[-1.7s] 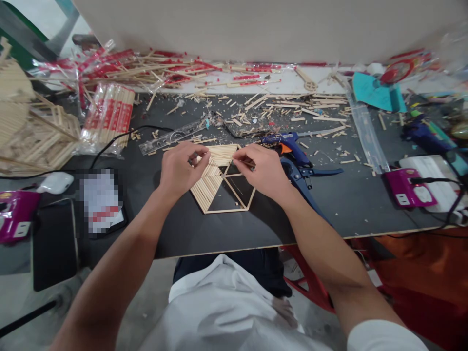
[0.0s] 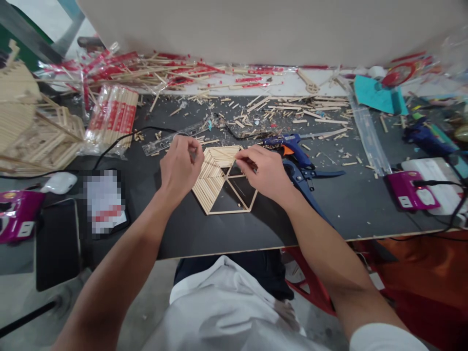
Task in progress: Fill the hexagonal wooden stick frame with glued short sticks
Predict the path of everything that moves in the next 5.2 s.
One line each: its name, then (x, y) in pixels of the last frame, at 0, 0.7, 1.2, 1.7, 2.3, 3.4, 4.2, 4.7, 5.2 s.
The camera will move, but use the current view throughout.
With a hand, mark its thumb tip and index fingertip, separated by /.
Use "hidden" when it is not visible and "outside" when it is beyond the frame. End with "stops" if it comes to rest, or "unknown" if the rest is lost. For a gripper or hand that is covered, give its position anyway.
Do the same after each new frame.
left hand: (197, 149)/(196, 149) (207, 152)/(209, 157) (207, 150)/(206, 159) (205, 151)/(204, 158) (200, 154)/(203, 157) (206, 158)/(206, 160) (209, 161)/(213, 160) stops
right hand: (239, 160)/(235, 163) (236, 163)/(232, 167) (235, 163)/(230, 167) (235, 163)/(230, 167) (234, 164)/(229, 167) (249, 166)/(244, 170) stops

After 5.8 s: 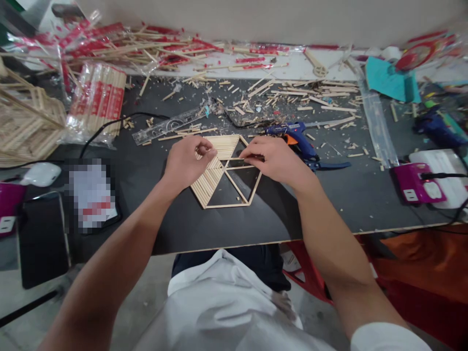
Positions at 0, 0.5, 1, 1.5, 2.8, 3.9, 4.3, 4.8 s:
left hand: (213, 153)/(210, 150) (218, 156)/(210, 150) (216, 155)/(211, 152) (219, 157)/(210, 154) (218, 157)/(209, 156) (224, 154)/(225, 162) (227, 154)/(228, 160) (228, 155)/(229, 160)
right hand: (246, 158)/(240, 162) (247, 157)/(240, 162) (248, 156)/(241, 162) (236, 159)/(234, 161) (233, 158)/(232, 161) (233, 157)/(230, 159) (235, 157)/(236, 162) (232, 159)/(238, 162)

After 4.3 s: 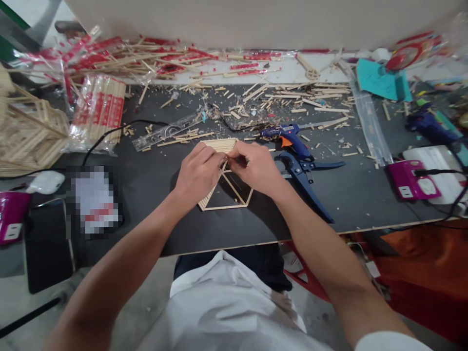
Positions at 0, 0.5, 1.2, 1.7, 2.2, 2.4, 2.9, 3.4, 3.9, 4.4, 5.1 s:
long thin wooden stick: (238, 156) (240, 157) (241, 156) (241, 155) (247, 149) (246, 148) (243, 136) (231, 109) (231, 111) (231, 116) (232, 119)
blue cutting shears: (303, 175) (303, 175) (303, 175) (303, 175) (303, 175) (303, 175) (304, 182) (245, 158) (217, 147) (211, 150) (210, 152)
left hand: (223, 158)/(226, 163) (225, 159)/(226, 163) (222, 158)/(226, 162) (224, 163)/(223, 164) (219, 159)/(220, 161) (219, 157)/(219, 160) (214, 153)/(216, 153) (198, 141)/(202, 140) (200, 143)/(203, 143) (201, 144)/(202, 145) (200, 145)/(201, 147)
right hand: (232, 160)/(233, 165) (229, 162)/(234, 165) (227, 162)/(233, 165) (228, 163)/(230, 165) (290, 155)/(285, 144) (300, 185)/(310, 162) (313, 195)/(311, 186) (244, 173)/(254, 185) (220, 162)/(226, 174) (220, 168)/(229, 178) (219, 170)/(228, 178)

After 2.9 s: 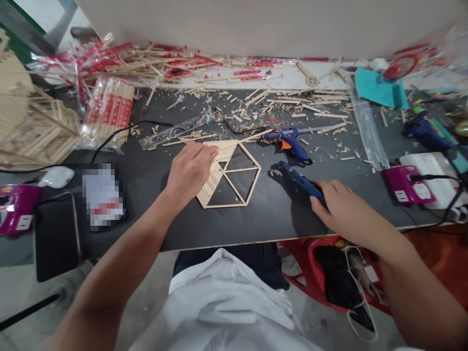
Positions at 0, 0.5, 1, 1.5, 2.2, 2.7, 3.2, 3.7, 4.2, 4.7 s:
long thin wooden stick: (245, 138) (234, 112) (234, 114) (234, 119) (235, 121) (234, 123) (234, 115) (235, 120) stops
blue cutting shears: (301, 182) (245, 157) (222, 147) (218, 150) stops
left hand: (216, 153)/(218, 154) (202, 141)/(206, 140) (204, 143)/(206, 143) stops
right hand: (311, 197)/(309, 188) (244, 173)/(254, 184) (223, 162)/(228, 173) (222, 167)/(230, 177) (221, 169)/(230, 177) (222, 170)/(228, 178) (225, 168)/(235, 179) (224, 170)/(231, 178) (223, 171)/(227, 177) (220, 167)/(235, 180)

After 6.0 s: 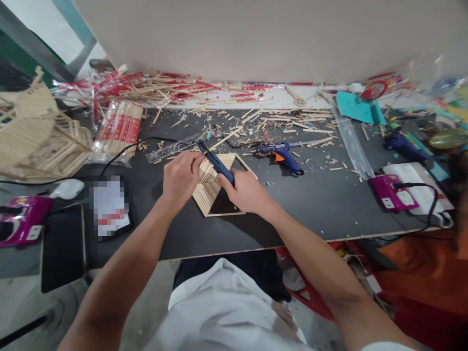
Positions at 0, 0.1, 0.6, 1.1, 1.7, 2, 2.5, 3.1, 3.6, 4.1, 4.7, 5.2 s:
long thin wooden stick: (228, 137) (228, 137) (229, 134) (228, 136) (228, 136) (228, 136) (232, 133) (230, 137) (229, 137) (250, 139) stops
blue cutting shears: (218, 163) (217, 165) (217, 167) (215, 167) (217, 168) (219, 168) (220, 169) (212, 164) (211, 164) (238, 166) (299, 185) (298, 185)
short cut wooden stick piece: hidden hidden hidden hidden hidden hidden hidden hidden hidden (203, 150) (214, 166) (215, 165)
left hand: (199, 156)/(203, 159) (199, 157)/(203, 159) (200, 156)/(203, 159) (199, 156)/(203, 159) (199, 157)/(202, 159) (199, 157)/(202, 159) (200, 157)/(202, 160) (200, 157)/(203, 159) (201, 156)/(203, 160) (198, 154)/(201, 157) (211, 167)/(214, 168) (212, 168)/(214, 169)
right hand: (218, 175)/(225, 186) (218, 175)/(225, 186) (217, 175)/(226, 185) (218, 175)/(226, 185) (214, 175)/(225, 184) (215, 175)/(225, 184) (215, 175)/(224, 185) (214, 164)/(223, 186) (213, 164)/(224, 188) (246, 171)/(255, 199) (295, 192)/(304, 176) (241, 166)/(237, 167)

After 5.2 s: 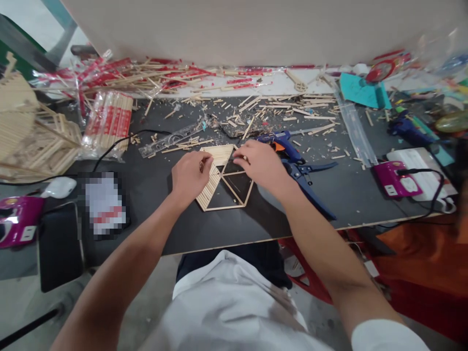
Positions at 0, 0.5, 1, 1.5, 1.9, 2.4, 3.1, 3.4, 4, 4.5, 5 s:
blue hot glue gun with orange trigger: (282, 141) (282, 141) (282, 141) (282, 141) (282, 141) (282, 141) (282, 141) (281, 140) (299, 121) (259, 147) (251, 151)
short cut wooden stick piece: (212, 158) (214, 159) (213, 158) (213, 157) (213, 157) (213, 158) (213, 157) (209, 154) (210, 154) (209, 151) (206, 148)
left hand: (209, 161)/(211, 162) (210, 160)/(212, 161) (209, 160)/(211, 162) (210, 160)/(211, 161) (210, 160)/(211, 160) (210, 160)/(211, 160) (209, 159)/(210, 161) (207, 156)/(208, 156) (207, 156)/(208, 155) (206, 154)/(207, 153) (204, 153)/(204, 150)
right hand: (239, 157)/(235, 159) (229, 164)/(227, 168) (267, 132)/(265, 145) (242, 154)/(238, 152) (233, 162)/(231, 165) (234, 159)/(234, 159) (270, 130)/(266, 148) (270, 140)/(285, 134) (281, 135)/(296, 129) (255, 160)/(258, 155) (253, 163)/(251, 155)

